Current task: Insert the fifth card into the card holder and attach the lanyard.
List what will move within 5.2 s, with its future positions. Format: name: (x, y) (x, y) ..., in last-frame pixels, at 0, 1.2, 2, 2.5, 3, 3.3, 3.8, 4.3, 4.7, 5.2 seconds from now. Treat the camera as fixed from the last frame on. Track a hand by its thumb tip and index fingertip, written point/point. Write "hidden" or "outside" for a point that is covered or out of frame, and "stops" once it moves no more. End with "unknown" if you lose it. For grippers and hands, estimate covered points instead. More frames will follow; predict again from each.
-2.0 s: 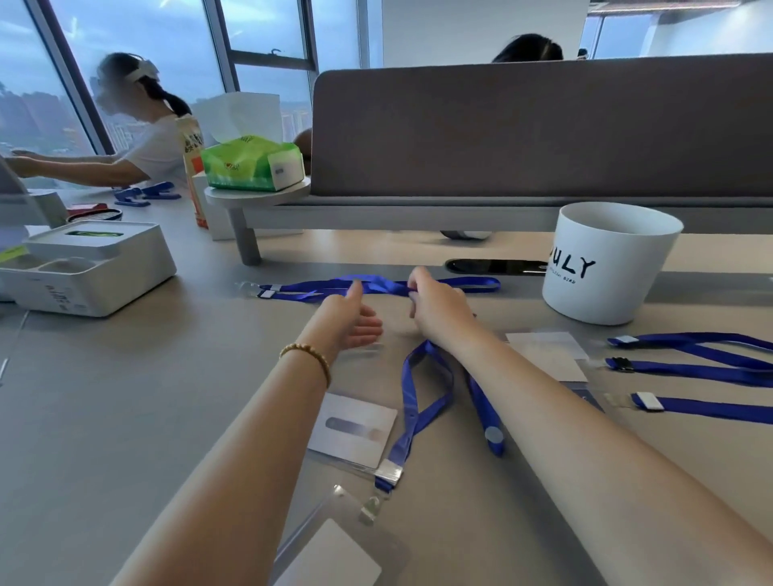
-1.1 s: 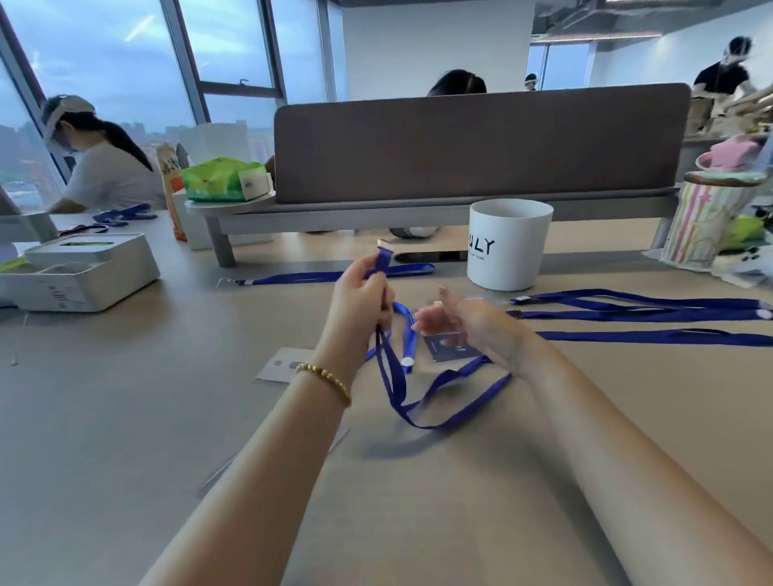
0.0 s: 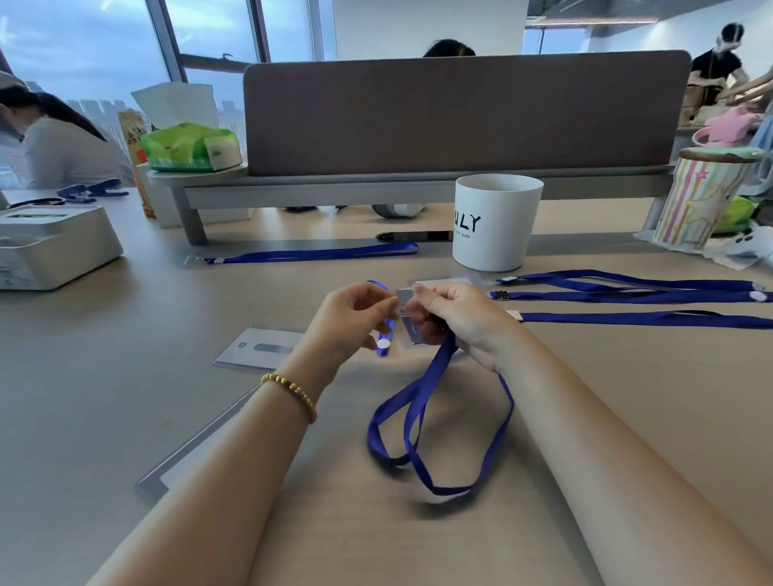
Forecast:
blue lanyard: (429, 417) (429, 424) (487, 405) (479, 408) (471, 407) (465, 410) (466, 407) (477, 407) stops
clear holder with grey-striped white card: (266, 349) (296, 347) (351, 343) (364, 352) (357, 359) (357, 360) (352, 362) (354, 367) (356, 371) (358, 378)
left hand: (395, 298)/(401, 301) (330, 359)/(307, 334) (391, 287)/(386, 308) (405, 299)/(397, 310) (407, 308)/(399, 318) (409, 311)/(386, 318) (406, 322)/(388, 329) (410, 324)/(398, 316) (408, 321)/(412, 317) (407, 331)/(408, 333)
right hand: (411, 285)/(404, 310) (395, 326)/(396, 333) (432, 319)/(430, 323) (416, 324)/(412, 327) (422, 314)/(411, 315) (418, 311)/(412, 300) (416, 318)/(413, 304) (411, 328)/(414, 330) (409, 322)/(409, 324) (406, 333)/(404, 334)

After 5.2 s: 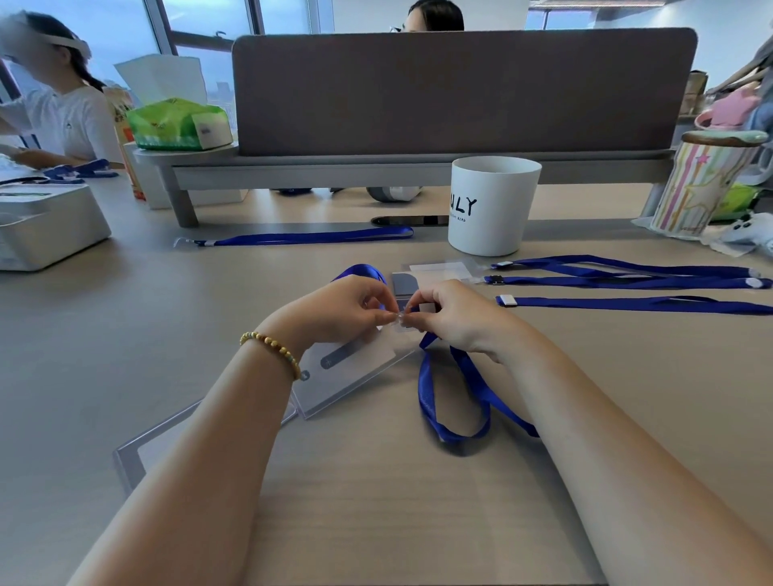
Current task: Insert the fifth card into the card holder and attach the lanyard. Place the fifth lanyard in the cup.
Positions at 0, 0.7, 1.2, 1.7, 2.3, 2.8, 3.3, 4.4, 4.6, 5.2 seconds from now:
blue lanyard: (469, 387) (471, 383) (469, 383) (488, 355) (541, 315) (622, 267) (624, 317) (661, 315) (638, 312) (638, 312)
clear holder with grey-striped white card: (347, 359) (345, 363) (341, 361) (348, 360) (361, 311) (461, 290) (459, 289) (440, 302) (429, 299) (429, 299)
bright blue lanyard: (361, 273) (361, 273) (361, 273) (361, 273) (361, 273) (361, 273) (361, 273) (361, 273) (361, 273) (329, 276)
left hand: (399, 314)/(400, 316) (398, 315)/(401, 317) (398, 313)/(401, 313) (393, 310)/(387, 296) (376, 254)/(381, 278) (459, 257)/(448, 280) (475, 281)/(454, 283) (480, 299)/(461, 286) (470, 285)/(457, 281) (331, 303)/(318, 292)
right hand: (397, 315)/(395, 317) (397, 312)/(393, 315) (395, 308)/(393, 314) (430, 272)/(429, 289) (569, 287)/(560, 287) (696, 238)/(699, 245) (757, 281)/(772, 248) (583, 300)/(605, 289) (580, 296)/(604, 278) (375, 299)/(367, 293)

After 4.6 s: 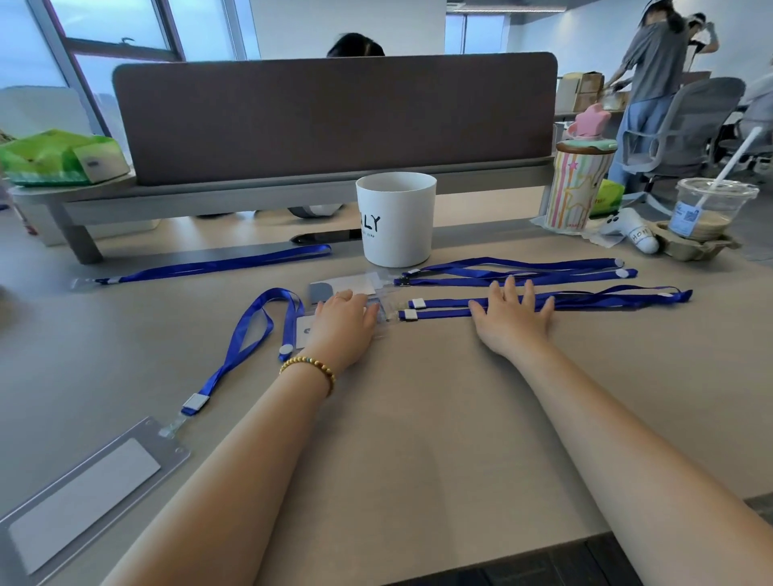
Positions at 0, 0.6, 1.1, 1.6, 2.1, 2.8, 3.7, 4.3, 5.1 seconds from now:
bright blue lanyard: (256, 326) (217, 330) (195, 327) (218, 341) (264, 352) (286, 346) (251, 390) (265, 383) (276, 383)
clear holder with blank white card: (85, 501) (85, 501) (85, 501) (157, 455) (223, 433) (207, 420) (191, 422) (232, 377) (199, 378)
left hand: (373, 302)/(365, 298) (238, 335)/(226, 323) (225, 325)/(222, 333) (269, 338)/(269, 346) (271, 403)/(266, 398) (285, 363)/(288, 361) (277, 368)/(274, 350) (273, 346)/(284, 340) (275, 355)/(279, 356)
right hand: (473, 300)/(495, 281) (280, 327)/(275, 320) (251, 339)/(246, 325) (279, 360)/(285, 360) (328, 303)/(326, 305) (348, 309)/(340, 312) (265, 357)/(266, 370) (281, 347)/(270, 362) (288, 346)/(276, 358)

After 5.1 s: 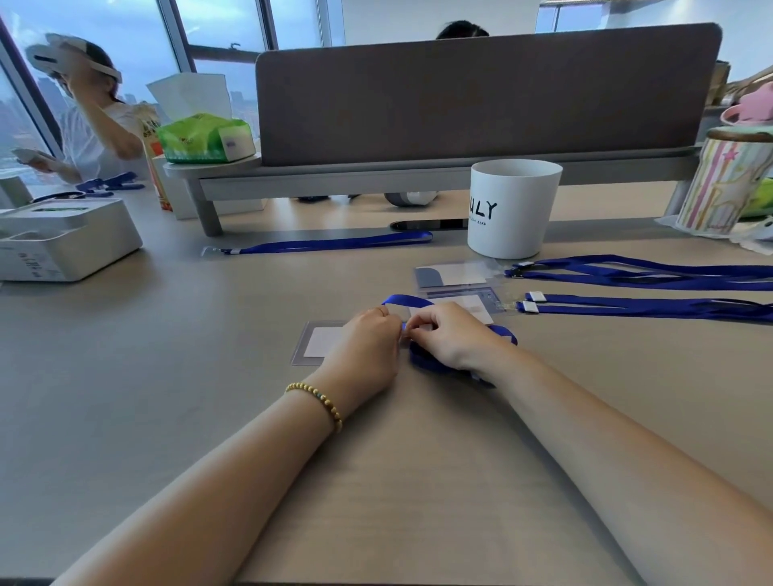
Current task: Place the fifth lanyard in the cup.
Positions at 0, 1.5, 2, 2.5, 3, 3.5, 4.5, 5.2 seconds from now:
bright blue lanyard: (435, 353) (437, 358) (438, 358) (447, 363) (474, 357) (467, 352) (505, 154) hidden
clear holder with blank white card: (332, 343) (364, 320) (349, 350) (335, 361) (337, 391) stops
left hand: (396, 331)/(397, 334) (388, 308)/(388, 298) (386, 306)/(371, 315) (376, 318)/(354, 329) (439, 377)/(431, 283) (412, 334)/(416, 332) (487, 145)/(485, 148) (508, 155)/(497, 162)
right hand: (410, 324)/(396, 334) (411, 318)/(394, 331) (403, 322)/(401, 334) (423, 321)/(425, 327) (461, 334)/(473, 317) (440, 369)/(456, 352) (518, 160)/(509, 164) (530, 171)/(518, 171)

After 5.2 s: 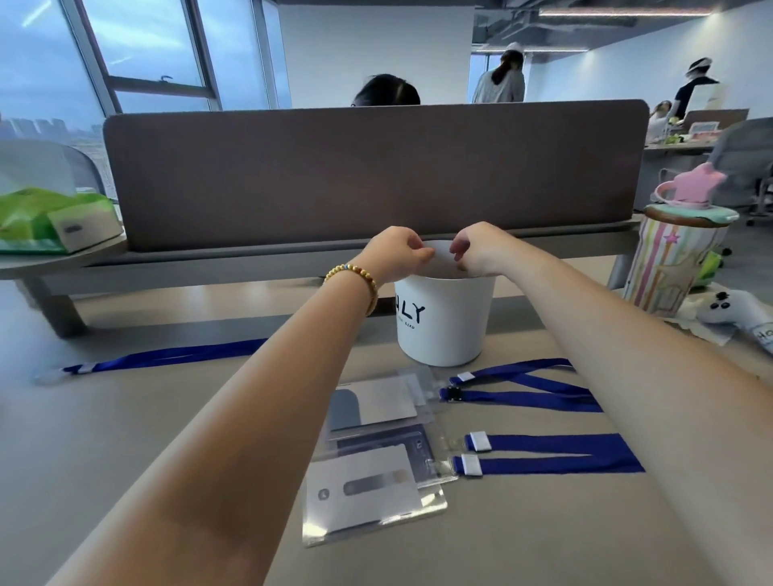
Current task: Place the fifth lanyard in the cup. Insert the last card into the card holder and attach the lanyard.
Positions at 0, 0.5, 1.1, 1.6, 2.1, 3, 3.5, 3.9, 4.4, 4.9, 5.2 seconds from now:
blue lanyard: (199, 354) (199, 354) (199, 354) (208, 368) (217, 375) outside outside outside outside outside outside
left hand: (433, 247)/(423, 251) (285, 336)/(290, 329) (164, 384)/(187, 332) (198, 376)/(196, 363) (126, 401)/(149, 410) (293, 535)/(288, 496) (301, 542)/(296, 525) outside/(214, 553) outside/(258, 553) outside/(253, 522) outside/(272, 520)
right hand: (461, 264)/(449, 259) (402, 296)/(372, 294) (268, 367)/(260, 335) (244, 355)/(248, 352) (357, 326)/(351, 316) (284, 553)/(292, 524) (297, 550)/(299, 531) (311, 525)/(317, 538) (340, 497)/(340, 521) (350, 512)/(346, 503) (350, 512)/(342, 511)

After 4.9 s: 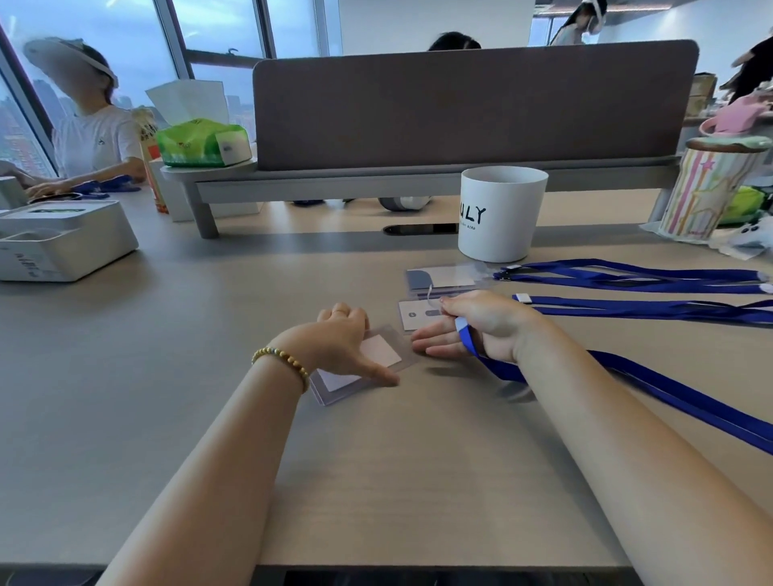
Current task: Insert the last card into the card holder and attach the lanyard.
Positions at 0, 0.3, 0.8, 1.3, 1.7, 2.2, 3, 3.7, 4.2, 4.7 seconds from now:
clear holder with blank white card: (359, 362) (354, 371) (349, 360) (367, 354) (363, 341) (378, 343) (381, 342) (373, 342) (372, 340) (379, 365)
blue lanyard: (634, 377) (631, 380) (629, 384) (633, 386) (628, 385) (631, 369) (626, 372) (627, 374) (620, 370) (618, 376)
left hand: (399, 378)/(367, 326) (407, 375)/(381, 323) (393, 359)/(359, 304) (390, 376)/(376, 307) (395, 296)/(381, 307) (407, 289)/(398, 296) (405, 294)/(397, 301) (414, 316)/(396, 313) (408, 308)/(383, 289) (413, 321)/(411, 316)
right hand: (438, 302)/(430, 314) (438, 304)/(427, 319) (441, 300)/(428, 313) (437, 305)/(422, 316) (444, 284)/(435, 296) (436, 296)/(432, 313) (420, 305)/(415, 325) (426, 307)/(419, 306) (413, 306)/(415, 296) (418, 307)/(423, 294)

